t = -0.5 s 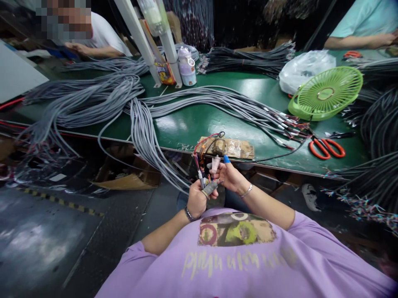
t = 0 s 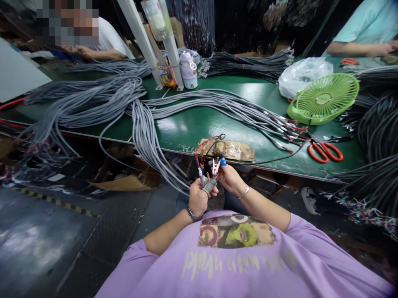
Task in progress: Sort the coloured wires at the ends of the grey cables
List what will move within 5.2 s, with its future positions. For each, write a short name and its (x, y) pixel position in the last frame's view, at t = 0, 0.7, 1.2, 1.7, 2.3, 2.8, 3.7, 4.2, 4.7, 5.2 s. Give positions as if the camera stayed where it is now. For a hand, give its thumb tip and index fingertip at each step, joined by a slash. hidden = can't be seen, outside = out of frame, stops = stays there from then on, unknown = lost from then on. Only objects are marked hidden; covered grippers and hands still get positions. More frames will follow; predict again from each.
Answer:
left hand: (214, 179)/(214, 184) (213, 183)/(212, 187) (218, 186)/(216, 191) (218, 188)/(217, 192) (214, 182)/(214, 187) (217, 179)/(216, 184) (215, 187)/(215, 191) (212, 182)/(213, 187) (215, 179)/(214, 184) (214, 182)/(214, 188)
right hand: (222, 158)/(214, 167) (220, 162)/(212, 174) (216, 177)/(217, 181) (213, 183)/(216, 185) (222, 161)/(217, 170) (220, 156)/(211, 166) (211, 182)/(214, 183) (222, 160)/(214, 169) (221, 157)/(211, 165) (220, 155)/(211, 165)

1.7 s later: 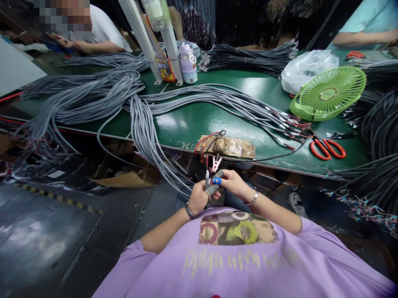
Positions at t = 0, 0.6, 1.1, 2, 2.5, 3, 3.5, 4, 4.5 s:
left hand: (219, 185)/(217, 189) (214, 179)/(214, 184) (217, 176)/(216, 181) (215, 184)/(215, 188) (212, 179)/(213, 184) (215, 176)/(214, 181) (214, 179)/(214, 185) stops
right hand: (214, 180)/(216, 182) (223, 158)/(217, 167) (221, 153)/(211, 163) (211, 179)/(214, 180) (222, 157)/(214, 166) (221, 153)/(211, 162) (220, 152)/(211, 162) (216, 177)/(216, 179) (214, 177)/(216, 179)

